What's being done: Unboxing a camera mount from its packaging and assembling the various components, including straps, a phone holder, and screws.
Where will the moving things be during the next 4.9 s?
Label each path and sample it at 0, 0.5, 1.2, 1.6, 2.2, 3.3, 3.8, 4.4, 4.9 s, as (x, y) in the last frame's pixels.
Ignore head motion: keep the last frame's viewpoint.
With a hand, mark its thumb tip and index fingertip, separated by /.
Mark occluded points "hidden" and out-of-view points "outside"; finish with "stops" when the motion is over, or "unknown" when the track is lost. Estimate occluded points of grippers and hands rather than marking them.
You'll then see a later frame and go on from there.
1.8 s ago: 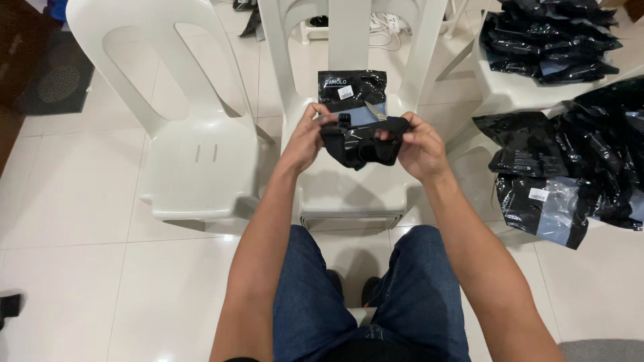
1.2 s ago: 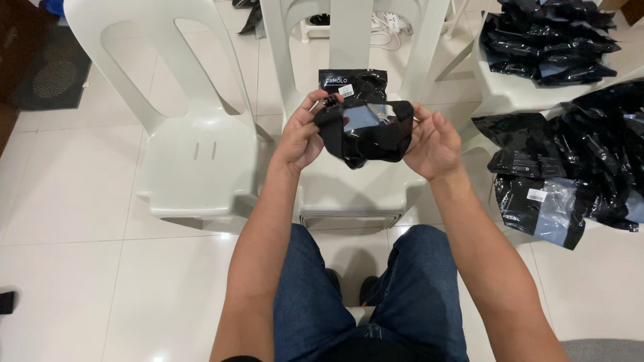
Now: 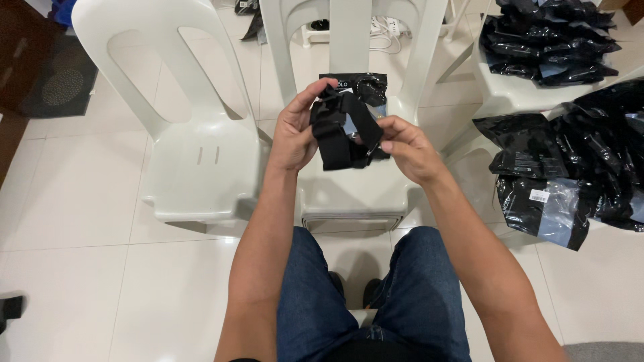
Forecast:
black elastic head strap: (344, 131) (352, 143) (345, 131) (349, 112) (366, 122) (360, 122) (374, 138) (359, 138) (347, 146)
left hand: (331, 125)/(323, 83) (344, 129)/(340, 94) (332, 98)/(335, 106) (335, 109)/(340, 78) (341, 113)/(339, 85) (361, 136)/(324, 92) (370, 150)/(338, 117) (319, 129)/(335, 123) (309, 153)/(311, 124)
right hand: (378, 147)/(368, 125) (378, 119)/(375, 94) (376, 100)/(375, 102) (353, 131)/(363, 114) (397, 110)/(393, 100) (387, 104)/(380, 111) (394, 123)/(393, 120) (390, 136)/(392, 129) (397, 140)/(383, 128)

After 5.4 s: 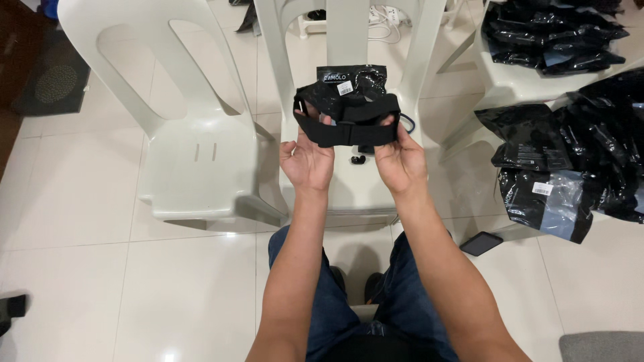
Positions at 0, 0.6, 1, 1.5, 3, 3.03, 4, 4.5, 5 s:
black elastic head strap: (346, 118) (355, 110) (340, 132) (324, 144) (312, 153) (313, 152) (318, 102) (314, 107) (324, 113)
small black mount adapter: (358, 160) (358, 160) (358, 160) (358, 160) (358, 160) (358, 160) (367, 127) (368, 117) (377, 123)
left hand: (293, 145)/(297, 112) (312, 101)/(298, 116) (305, 87)/(336, 88) (300, 100)/(320, 93) (316, 153)/(307, 156) (317, 154)/(308, 155) (342, 109)/(321, 89) (346, 118)/(321, 95) (345, 126)/(326, 99)
right hand: (398, 124)/(393, 116) (403, 125)/(417, 142) (370, 172)/(370, 181) (340, 154)/(359, 121) (369, 155)/(368, 147) (366, 156)/(365, 149) (358, 132)/(369, 116) (365, 122)/(375, 119) (370, 130)/(378, 112)

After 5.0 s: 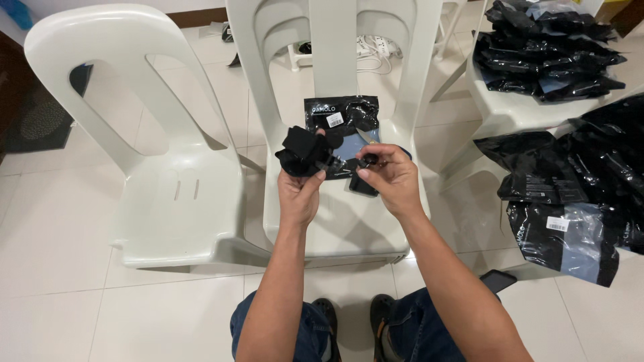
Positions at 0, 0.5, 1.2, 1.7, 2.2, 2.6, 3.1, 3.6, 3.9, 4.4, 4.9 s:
black elastic head strap: (305, 152) (327, 166) (332, 150) (337, 164) (302, 151) (307, 155) (310, 164) (316, 168) (327, 184) stops
black phone holder clamp: (362, 186) (362, 186) (362, 186) (362, 186) (362, 186) (362, 186) (361, 183) (366, 182) (361, 170) (338, 168) (311, 159)
small black mount adapter: (367, 161) (376, 165) (377, 163) (363, 165) (393, 147) hidden hidden hidden hidden (377, 166) (369, 163)
left hand: (330, 166)/(307, 136) (323, 162)/(314, 154) (329, 166)/(320, 152) (331, 164)/(331, 164) (305, 163)/(304, 152) (295, 157)/(304, 141) (321, 166)/(305, 166) (313, 177)/(304, 181) (333, 156)/(351, 174) (341, 169)/(331, 149) (311, 157)/(302, 146)
right hand: (359, 170)/(368, 149) (352, 175)/(359, 150) (362, 160)/(364, 144) (348, 173)/(346, 158) (403, 135)/(389, 135) (372, 172)/(373, 154) (378, 181)/(367, 175) (369, 194)/(379, 175) (379, 169)/(373, 164) (381, 160)/(377, 151) (366, 183)/(361, 163)

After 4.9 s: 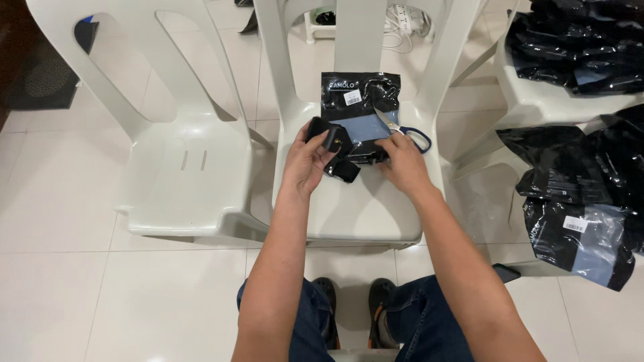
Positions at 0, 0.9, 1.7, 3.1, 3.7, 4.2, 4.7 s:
black phone holder clamp: (327, 136) (342, 134) (343, 134) (341, 140) stops
small black mount adapter: (390, 145) (375, 136) (390, 128) (363, 146) (368, 146) (375, 144) (369, 147)
left hand: (327, 134)/(317, 121) (343, 132)/(332, 122) (345, 133)/(334, 123) (349, 136)/(330, 126) stops
right hand: (381, 166)/(378, 144) (377, 148)/(384, 133) (398, 135)/(397, 126) (359, 160)/(365, 138) (364, 155)/(373, 136) (371, 148)/(382, 128) (364, 159)/(379, 127)

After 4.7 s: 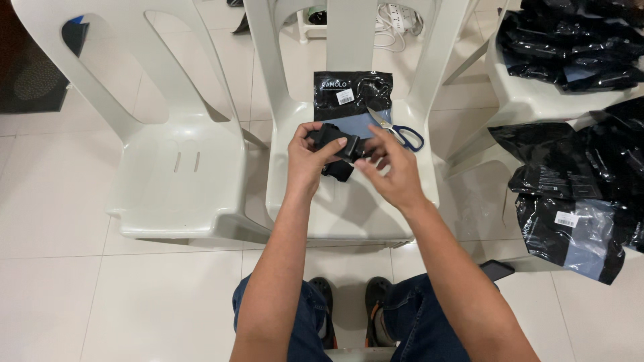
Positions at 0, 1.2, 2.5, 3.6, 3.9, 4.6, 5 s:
black phone holder clamp: (337, 143) (343, 146) (346, 146) (338, 147) (343, 147) (344, 159) (345, 159)
small black mount adapter: (361, 149) (365, 155) (369, 152) (357, 149) (364, 146) (366, 163) (366, 161)
left hand: (345, 141)/(325, 129) (349, 142)/(326, 127) (353, 145)/(337, 126) (344, 137)/(338, 134) (349, 139)/(346, 127) (365, 168)/(365, 155) (366, 165)/(362, 150)
right hand: (356, 161)/(370, 129) (371, 142)/(358, 171) (369, 154)/(371, 144) (360, 166)/(367, 137) (368, 154)/(371, 139) (362, 167)/(368, 160) (367, 165)/(370, 153)

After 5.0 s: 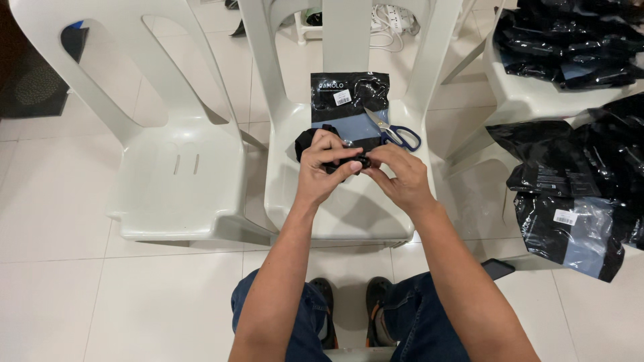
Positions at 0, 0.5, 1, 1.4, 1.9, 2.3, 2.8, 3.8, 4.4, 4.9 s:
black elastic head strap: (308, 141) (308, 141) (308, 141) (322, 148) (323, 136) (351, 148) (354, 144) (316, 133) (317, 131) (322, 134)
black phone holder clamp: (341, 159) (340, 156) (362, 145) (381, 157) (382, 163) (379, 161) (397, 150) (369, 158) stops
small black mount adapter: (362, 161) (361, 155) (373, 136) (395, 137) (384, 134) (380, 135) (407, 120) (345, 144) (347, 145) (350, 147)
left hand: (362, 164)/(358, 149) (361, 159)/(355, 143) (344, 136)/(353, 120) (315, 181)/(319, 156) (337, 148)/(334, 137) (358, 156)/(350, 162) (358, 152)/(372, 168) (336, 133)/(333, 123) (337, 133)/(339, 127) (343, 134)/(348, 138)
right hand: (363, 164)/(366, 152) (361, 160)/(364, 151) (357, 143)/(369, 129) (373, 147)/(383, 134) (377, 151)/(366, 144) (368, 152)/(364, 138) (395, 139)/(386, 124) (362, 153)/(358, 136) (369, 152)/(365, 136) (369, 154)/(364, 138)

